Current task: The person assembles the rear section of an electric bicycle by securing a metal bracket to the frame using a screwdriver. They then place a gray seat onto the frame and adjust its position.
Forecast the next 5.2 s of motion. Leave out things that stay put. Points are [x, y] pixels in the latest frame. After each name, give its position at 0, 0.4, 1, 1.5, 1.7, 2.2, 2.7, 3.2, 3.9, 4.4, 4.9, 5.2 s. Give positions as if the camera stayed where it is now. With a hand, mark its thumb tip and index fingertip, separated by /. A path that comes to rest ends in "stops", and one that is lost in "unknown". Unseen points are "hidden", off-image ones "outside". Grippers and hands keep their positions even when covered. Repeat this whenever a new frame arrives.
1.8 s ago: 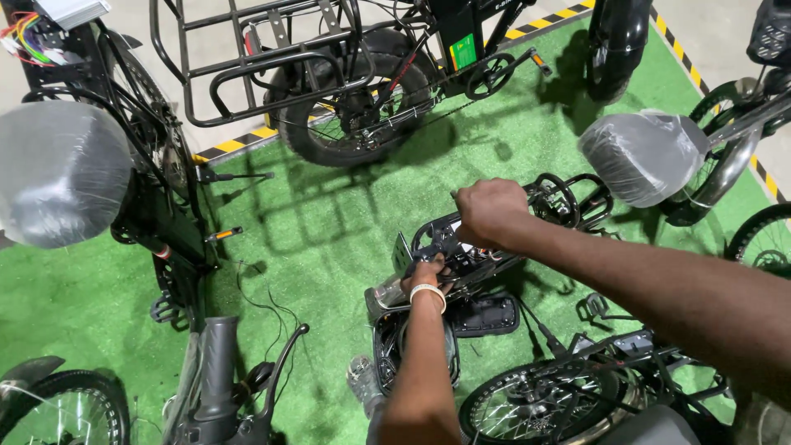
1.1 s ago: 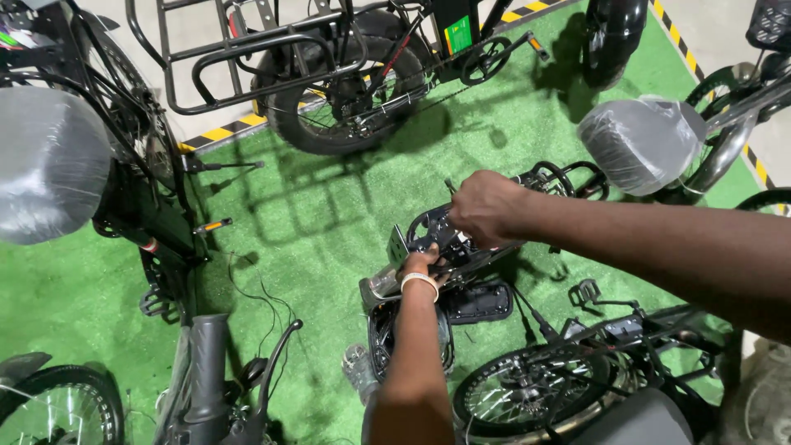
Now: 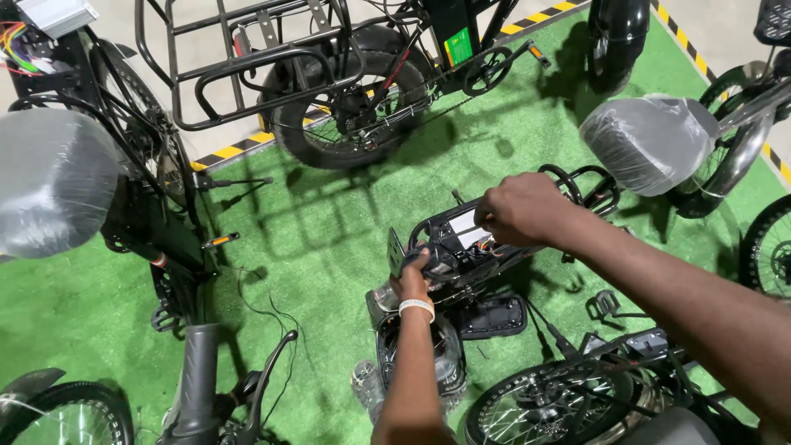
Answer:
orange-handled screwdriver: [476, 227] [477, 226] [471, 228] [434, 222] [439, 219] [445, 216] [447, 225] [441, 224] hidden hidden hidden hidden
left hand: [432, 248]/[412, 257] [431, 248]/[413, 240] [431, 247]/[410, 245] [432, 249]/[410, 244] [433, 249]/[411, 244] [432, 249]/[411, 244] [435, 253]/[413, 247] [433, 251]/[413, 247] [438, 249]/[397, 268] [434, 252]/[404, 274] [432, 256]/[404, 279] [439, 257]/[414, 273]
right hand: [494, 230]/[503, 222] [485, 232]/[489, 225] [494, 231]/[496, 226] [436, 219]/[450, 200] [439, 215]/[442, 190] [445, 208]/[452, 180] [456, 215]/[453, 203] [464, 215]/[460, 207] [467, 212]/[468, 209] [447, 210]/[452, 196] [465, 216]/[464, 213] [455, 205]/[457, 205]

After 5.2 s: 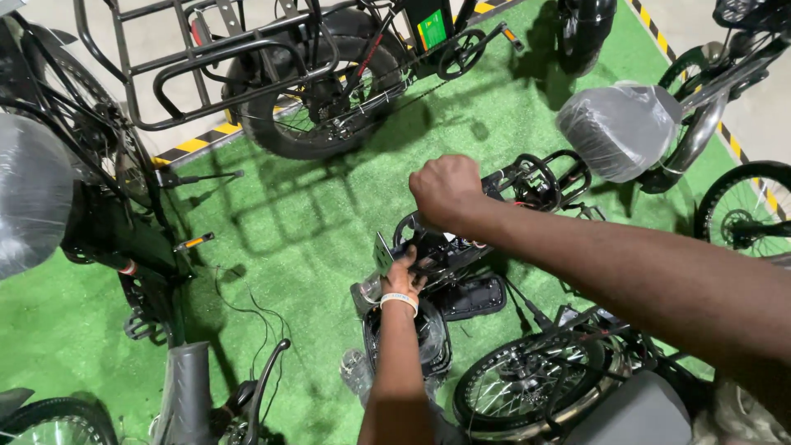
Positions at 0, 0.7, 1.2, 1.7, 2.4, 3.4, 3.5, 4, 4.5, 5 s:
orange-handled screwdriver: hidden hidden hidden hidden [465, 235] [428, 327] [426, 326] [427, 321] [418, 327] [434, 333]
gray padded rectangular seat: [470, 298] [470, 298] [470, 298] [470, 298] [470, 298] [470, 298] [470, 298] [474, 298] [478, 297] [509, 309]
left hand: [419, 251]/[396, 266] [419, 249]/[390, 267] [422, 249]/[398, 258] [421, 250]/[408, 247] [418, 265]/[417, 269] [419, 335]/[426, 331] [417, 334]/[421, 328] [428, 324]/[427, 318] [449, 326]/[449, 317] [492, 337]/[490, 332]
right hand: [435, 202]/[437, 202] [452, 211]/[454, 207] [451, 214]/[457, 206] [440, 209]/[453, 202] [466, 243]/[468, 235] [454, 320]/[449, 331] [453, 327]/[449, 332] [449, 315]/[450, 325] [470, 308]/[476, 311] [500, 336]/[505, 337]

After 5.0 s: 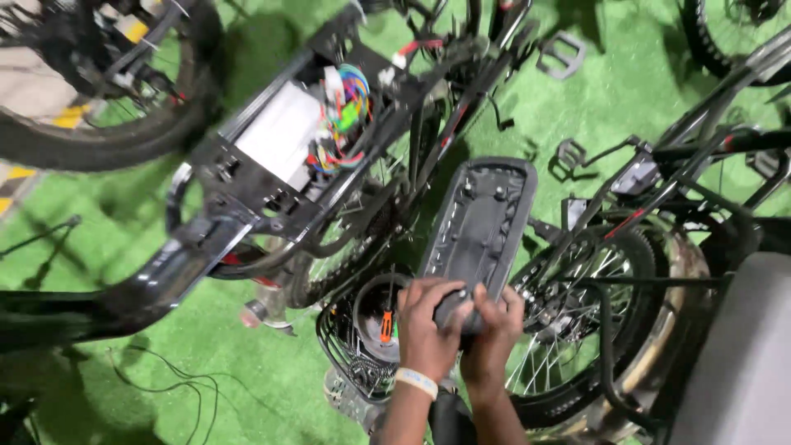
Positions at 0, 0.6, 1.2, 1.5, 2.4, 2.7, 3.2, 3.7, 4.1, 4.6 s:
gray padded rectangular seat: [477, 241] [484, 297] [464, 271] [472, 243] [469, 208] [467, 204] [483, 211] [468, 206] [452, 191] [461, 194]
left hand: [467, 302]/[463, 293] [477, 365]/[480, 343] [378, 341]/[389, 316] [268, 298]/[362, 294] [382, 347]/[349, 263] [343, 314]/[299, 238] [320, 317]/[333, 274] [350, 316]/[346, 263] [379, 346]/[371, 269] [440, 360]/[420, 271]
right hand: [483, 291]/[493, 285] [550, 260]/[468, 272] [555, 176]/[495, 174] [574, 164]/[506, 162] [553, 332]/[510, 312] [547, 320]/[512, 304] [544, 308]/[509, 292] [588, 325]/[509, 290] [562, 194]/[467, 167] [571, 167]/[469, 146]

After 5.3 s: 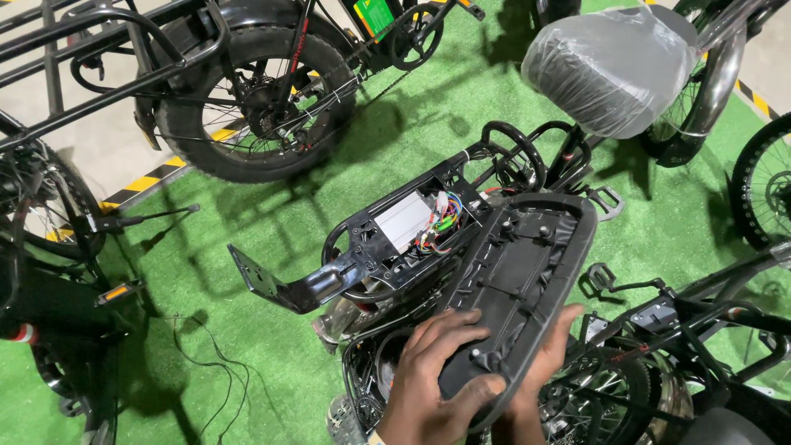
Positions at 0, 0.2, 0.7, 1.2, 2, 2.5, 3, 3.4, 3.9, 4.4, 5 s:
gray padded rectangular seat: [514, 303] [499, 279] [443, 258] [420, 190] [420, 207] [422, 208] [414, 220] [414, 222] [412, 222] [405, 235] [402, 226]
left hand: [496, 385]/[490, 332] [499, 384]/[468, 299] [401, 274]/[381, 244] [415, 270]/[336, 197] [405, 285]/[338, 212] [415, 290]/[343, 212] [413, 312]/[362, 214] [393, 313]/[361, 220] [406, 299]/[344, 213] [376, 298]/[321, 302] [353, 299]/[308, 297]
right hand: [576, 309]/[529, 286] [526, 283]/[522, 255] [509, 207]/[534, 206] [493, 157]/[492, 156] [500, 198]/[490, 180] [516, 199]/[496, 178] [504, 168]/[491, 168] [497, 170]/[483, 175] [495, 173]/[482, 173] [496, 172]/[480, 184] [497, 173]/[482, 181]

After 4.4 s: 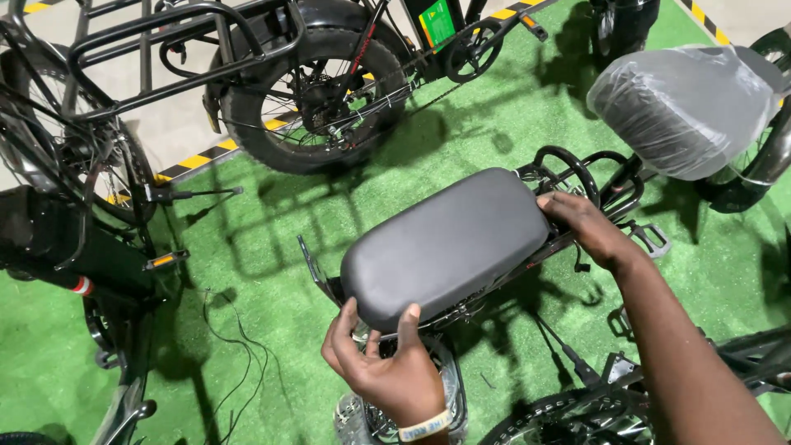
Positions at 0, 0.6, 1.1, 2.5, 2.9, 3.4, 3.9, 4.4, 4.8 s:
left hand: [411, 307]/[359, 303] [388, 304]/[345, 295] [382, 291]/[356, 288] [391, 274]/[391, 274] [390, 276]/[381, 269] [388, 273]/[385, 274] [369, 293]/[364, 301] [364, 284]/[355, 280] [388, 272]/[385, 257]
right hand: [544, 198]/[524, 207] [544, 199]/[526, 205] [551, 196]/[527, 203] [540, 200]/[526, 186] [529, 196]/[526, 182] [527, 197]/[522, 181] [526, 198]/[522, 184] [522, 198]/[514, 193] [521, 192]/[514, 196]

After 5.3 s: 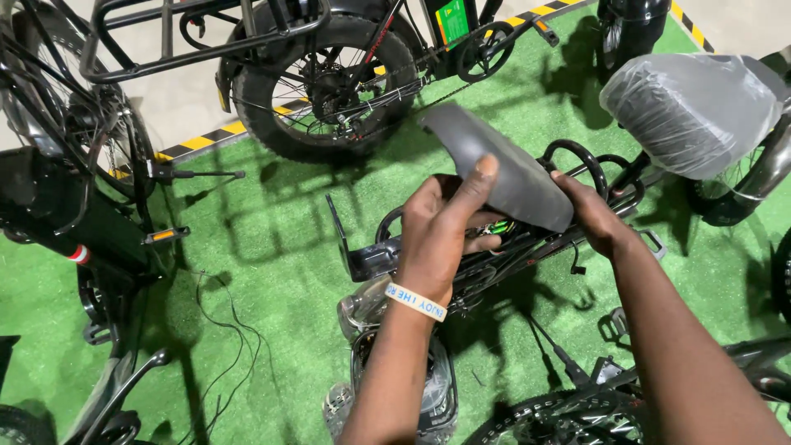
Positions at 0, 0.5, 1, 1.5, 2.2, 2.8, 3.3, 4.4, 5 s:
gray padded rectangular seat: [501, 168] [516, 152] [519, 157] [488, 189] [467, 223] [469, 217] [477, 209] [484, 202] [490, 204]
left hand: [493, 167]/[482, 186] [511, 154]/[505, 165] [502, 182]/[432, 96] [466, 241]/[421, 143] [457, 264]/[391, 209] [461, 266]/[404, 195] [465, 259]/[412, 193] [485, 262]/[426, 188] [483, 262]/[426, 183]
right hand: [543, 165]/[532, 185] [541, 185]/[523, 187] [553, 179]/[531, 181] [539, 171]/[523, 175] [517, 178]/[533, 169] [522, 174]/[537, 166] [529, 170]/[546, 163] [534, 156]/[553, 144] [539, 141]/[601, 127]

